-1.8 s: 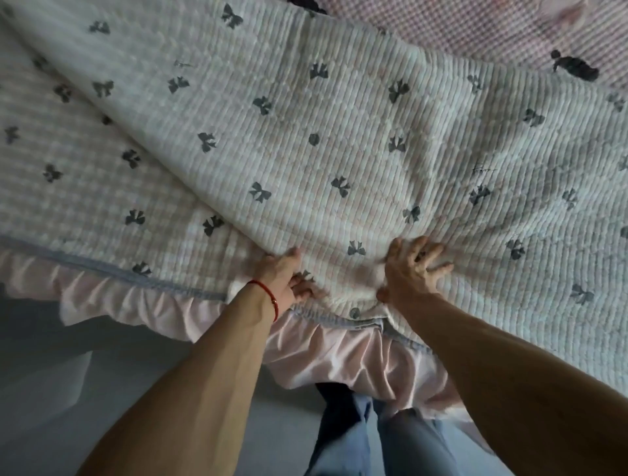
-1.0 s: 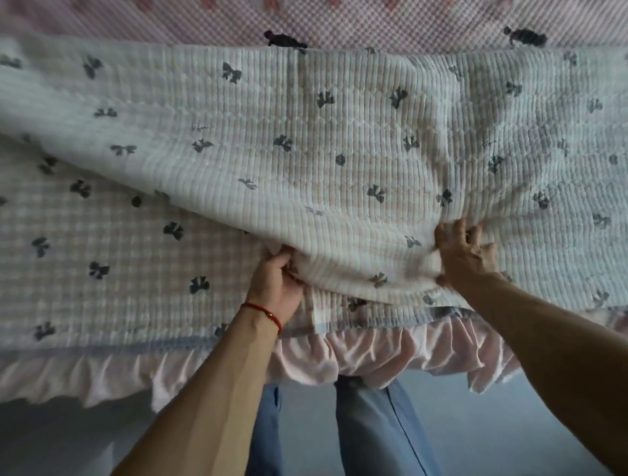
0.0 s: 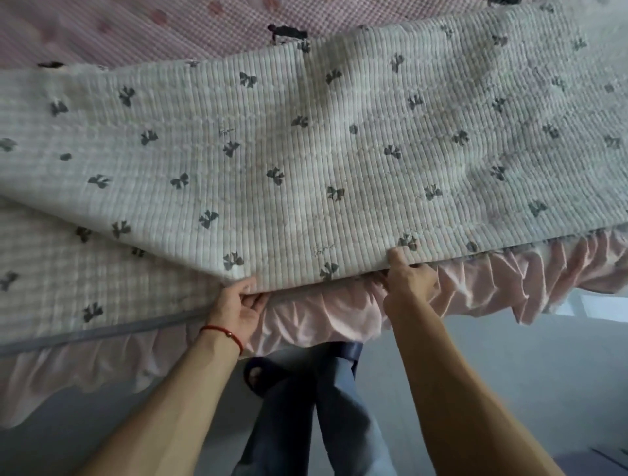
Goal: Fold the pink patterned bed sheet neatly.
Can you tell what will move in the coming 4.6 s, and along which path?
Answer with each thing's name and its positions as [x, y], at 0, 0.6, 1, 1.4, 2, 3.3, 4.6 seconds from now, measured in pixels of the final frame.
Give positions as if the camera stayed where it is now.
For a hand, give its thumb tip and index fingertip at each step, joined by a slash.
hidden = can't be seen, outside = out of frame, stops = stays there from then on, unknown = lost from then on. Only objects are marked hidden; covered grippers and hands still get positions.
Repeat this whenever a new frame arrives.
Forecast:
pink checked quilted bed sheet with bows and ruffle: [343, 177] [284, 182] [250, 192] [238, 195] [223, 199] [119, 192] outside
left hand: [257, 278]/[255, 269] [199, 289]/[208, 283] [143, 252]/[163, 239] [138, 310]/[149, 308] [92, 308]/[107, 305] [69, 280]/[64, 276] outside
right hand: [392, 249]/[401, 259] [249, 247]/[267, 209] [249, 266]/[262, 218] [249, 274]/[257, 223] [265, 299]/[245, 280] [120, 280]/[138, 228] outside

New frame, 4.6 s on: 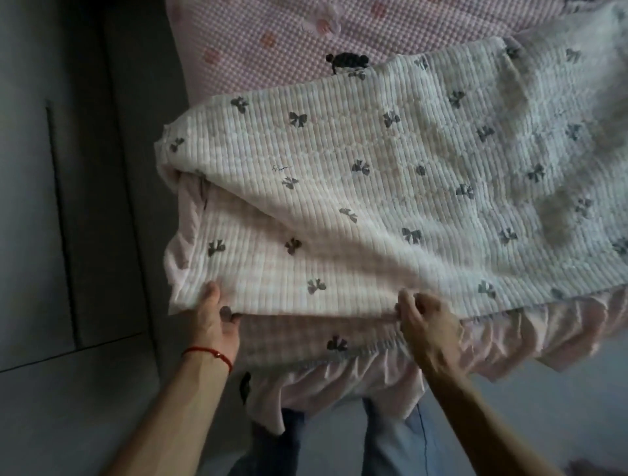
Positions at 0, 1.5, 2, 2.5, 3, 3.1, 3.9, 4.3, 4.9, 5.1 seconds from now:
pink checked quilted bed sheet with bows and ruffle: [432, 201] [445, 208] [439, 194] [423, 206] [462, 149] [459, 132] outside outside [547, 82] [542, 141]
left hand: [222, 278]/[219, 270] [332, 304]/[339, 232] [338, 304]/[341, 229] [269, 239]/[290, 220] [215, 126]/[208, 127] [191, 112]/[185, 117] [82, 48]/[146, 35] [99, 47]/[101, 54] [274, 11]/outside [356, 44]/[359, 36]
right hand: [403, 290]/[400, 318] [358, 318]/[371, 331] [360, 316]/[380, 336] [305, 350]/[315, 365] [260, 338]/[264, 354] [255, 362]/[249, 378] [145, 430]/[189, 469] [136, 435]/[140, 423] [398, 343]/[405, 354] [457, 306]/[472, 320]

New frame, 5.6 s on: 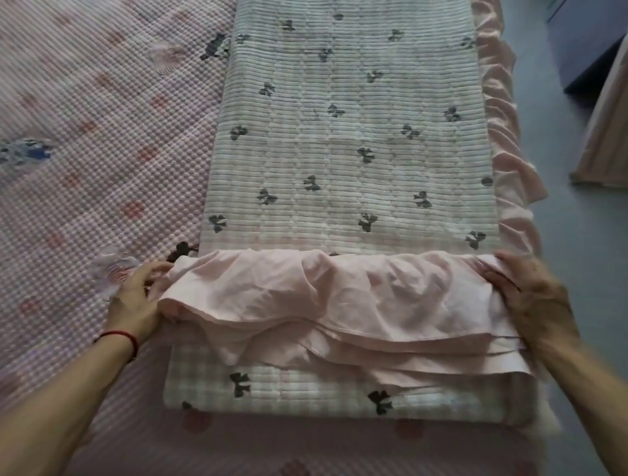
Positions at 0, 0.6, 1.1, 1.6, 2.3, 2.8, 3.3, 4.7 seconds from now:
pink checked quilted bed sheet with bows and ruffle: [358, 177] [355, 183] [351, 181] [357, 172] [355, 158] [349, 131] [348, 183] [351, 179]
left hand: [174, 277]/[172, 269] [256, 284]/[247, 252] [312, 405]/[306, 335] [182, 399]/[226, 351] outside [135, 246]/[126, 243] [195, 227]/[194, 246] [251, 226]/[232, 204]
right hand: [486, 265]/[498, 257] [448, 284]/[459, 252] [384, 364]/[387, 304] [489, 406]/[447, 350] outside [568, 273]/[570, 249] [472, 221]/[496, 233] [442, 234]/[454, 204]

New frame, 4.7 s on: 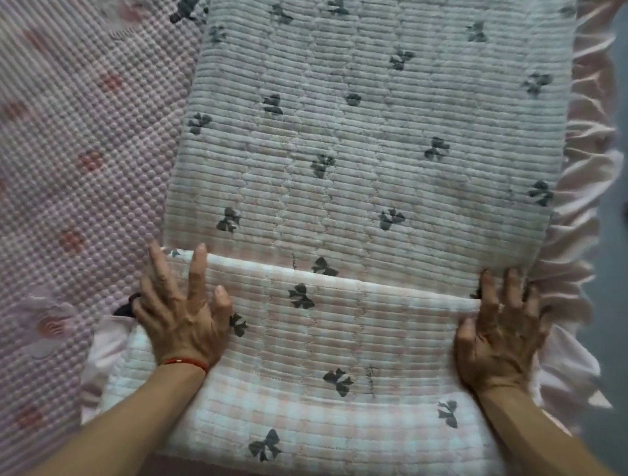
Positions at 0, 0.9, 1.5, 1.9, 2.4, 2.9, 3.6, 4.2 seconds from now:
pink checked quilted bed sheet with bows and ruffle: [358, 231] [378, 240] [340, 232] [361, 241] [387, 210] [577, 9] outside [381, 59]
left hand: [218, 285]/[199, 248] [364, 309]/[320, 288] [361, 305]/[316, 282] [359, 308]/[314, 295] [412, 429]/[361, 443] [498, 157]/[421, 187] [466, 152]/[418, 139] [264, 112]/[222, 100]
right hand: [466, 320]/[489, 278] [407, 309]/[379, 265] [402, 306]/[370, 260] [404, 302]/[371, 260] [413, 300]/[374, 270] [503, 133]/[461, 189] [526, 71]/[494, 65] [287, 96]/[249, 67]

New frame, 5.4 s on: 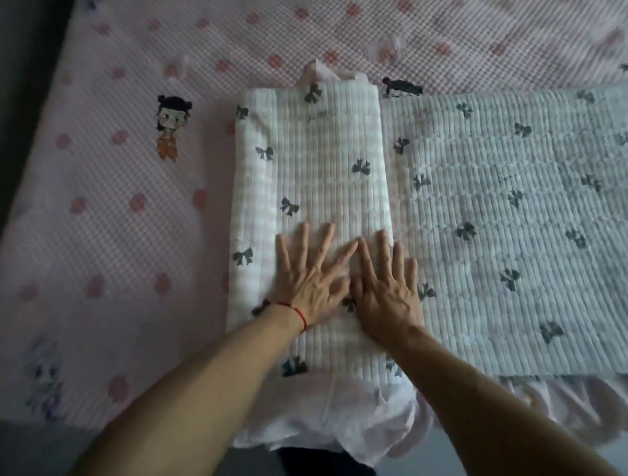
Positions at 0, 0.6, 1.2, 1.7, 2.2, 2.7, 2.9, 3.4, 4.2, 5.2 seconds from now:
pink checked quilted bed sheet with bows and ruffle: [402, 245] [409, 257] [477, 260] outside outside [602, 237] [582, 207] [560, 174] [610, 234] [627, 247]
left hand: [350, 277]/[350, 237] [263, 288]/[226, 264] [289, 266]/[253, 263] outside [547, 305]/[559, 265] [498, 169]/[505, 140] [504, 169]/[502, 136] [484, 177]/[481, 148] [514, 229]/[507, 195] [507, 214]/[420, 225]
right hand: [354, 273]/[366, 237] [356, 323]/[377, 287] [388, 334]/[387, 290] outside/[625, 285] [625, 331]/outside [539, 205]/[540, 169] [515, 156]/[536, 124] [497, 119]/[512, 88] [585, 269]/[588, 233] [581, 273]/[576, 233]

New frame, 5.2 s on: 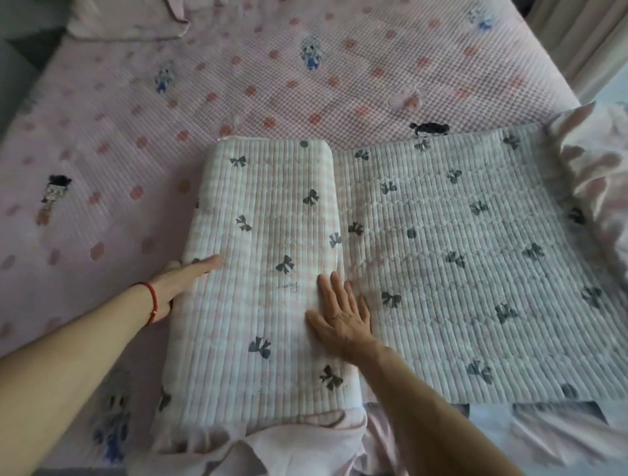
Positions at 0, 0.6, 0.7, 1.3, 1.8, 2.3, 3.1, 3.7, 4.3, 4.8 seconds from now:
pink checked quilted bed sheet with bows and ruffle: [363, 285] [513, 263] [518, 266] [497, 268] [414, 278] [297, 288] [427, 249] [412, 222] [410, 217] [407, 218]
left hand: [220, 263]/[195, 273] [503, 210]/[458, 199] [521, 244]/[495, 233] [401, 248]/[358, 262] [342, 253]/[313, 263] [219, 249]/[197, 254] [409, 249]/[410, 217] [398, 220]/[383, 191] [391, 223]/[380, 191] [385, 224]/[374, 192]
right hand: [309, 310]/[321, 274] [526, 261]/[471, 271] [585, 277]/[516, 295] [473, 309]/[503, 269] [412, 311]/[434, 269] [290, 326]/[288, 315] [467, 245]/[488, 211] [419, 215]/[434, 184] [375, 168]/[387, 126] [354, 151]/[346, 141]

